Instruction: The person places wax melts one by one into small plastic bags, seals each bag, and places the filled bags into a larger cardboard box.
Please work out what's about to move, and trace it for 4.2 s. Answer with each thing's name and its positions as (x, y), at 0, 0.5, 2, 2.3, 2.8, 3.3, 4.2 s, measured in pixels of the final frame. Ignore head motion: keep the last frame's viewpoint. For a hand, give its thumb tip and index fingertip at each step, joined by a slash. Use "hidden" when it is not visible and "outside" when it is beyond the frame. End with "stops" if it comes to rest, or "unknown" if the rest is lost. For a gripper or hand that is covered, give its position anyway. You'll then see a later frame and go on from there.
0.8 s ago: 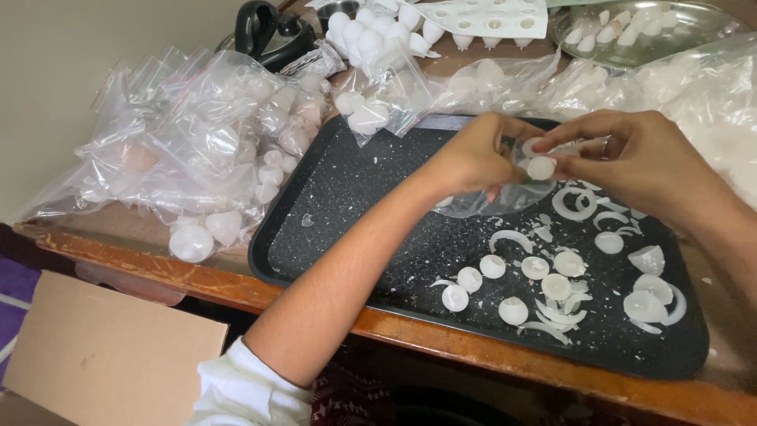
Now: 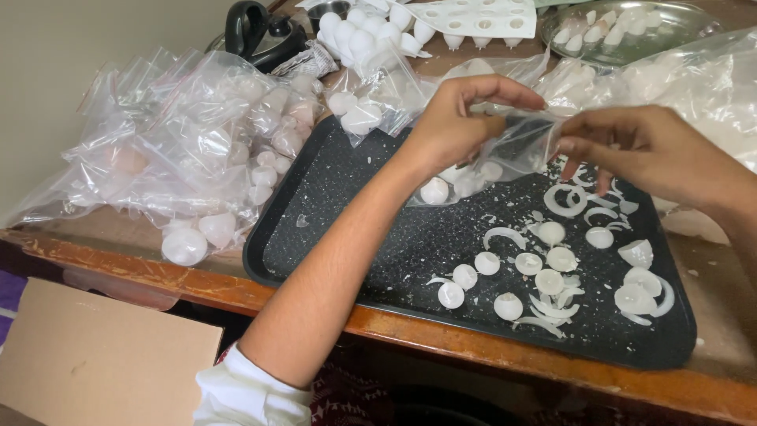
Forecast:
small clear zip bag of white wax melts: (487, 160) (521, 153) (528, 159) (520, 159) (523, 163) (513, 156) (431, 52)
left hand: (500, 124)/(536, 96) (574, 168)/(568, 85) (542, 124)/(526, 121) (533, 125)/(519, 117) (532, 137)/(524, 130) (521, 117)/(507, 115) (381, 1)/(381, 20)
right hand: (564, 164)/(555, 159) (583, 133)/(574, 117) (569, 147)/(581, 124) (572, 134)/(581, 129) (559, 146)/(564, 133) (571, 141)/(576, 131) (566, 144)/(562, 136)

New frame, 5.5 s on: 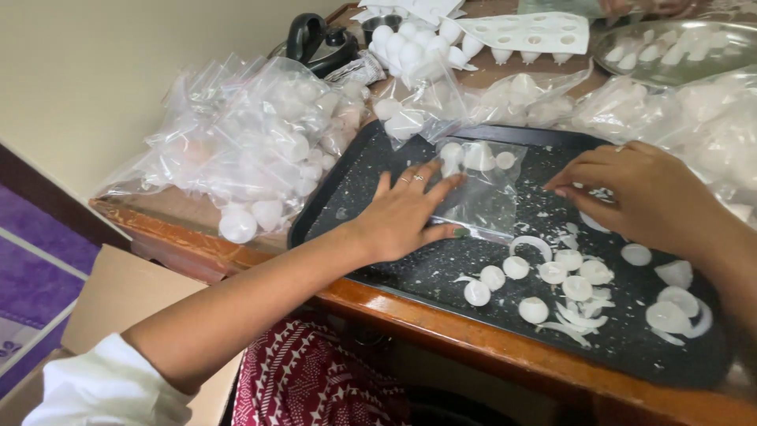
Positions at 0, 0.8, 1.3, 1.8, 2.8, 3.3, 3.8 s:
small clear zip bag of white wax melts: (478, 187) (438, 59) (438, 73) stops
small clear zip bag with few wax melts: hidden hidden hidden (268, 136) (497, 170) (485, 153) (512, 165)
left hand: (453, 224)/(448, 166) (443, 83)/(442, 80) (227, 120)/(218, 124) (270, 92)/(258, 107) (554, 169)/(550, 157) (542, 161)/(535, 157) (533, 148)/(538, 152)
right hand: (563, 204)/(560, 193) (574, 189)/(573, 183) (565, 202)/(569, 195) (572, 197)/(574, 190) (559, 190)/(559, 158) (564, 172)/(562, 147) (566, 178)/(564, 160)

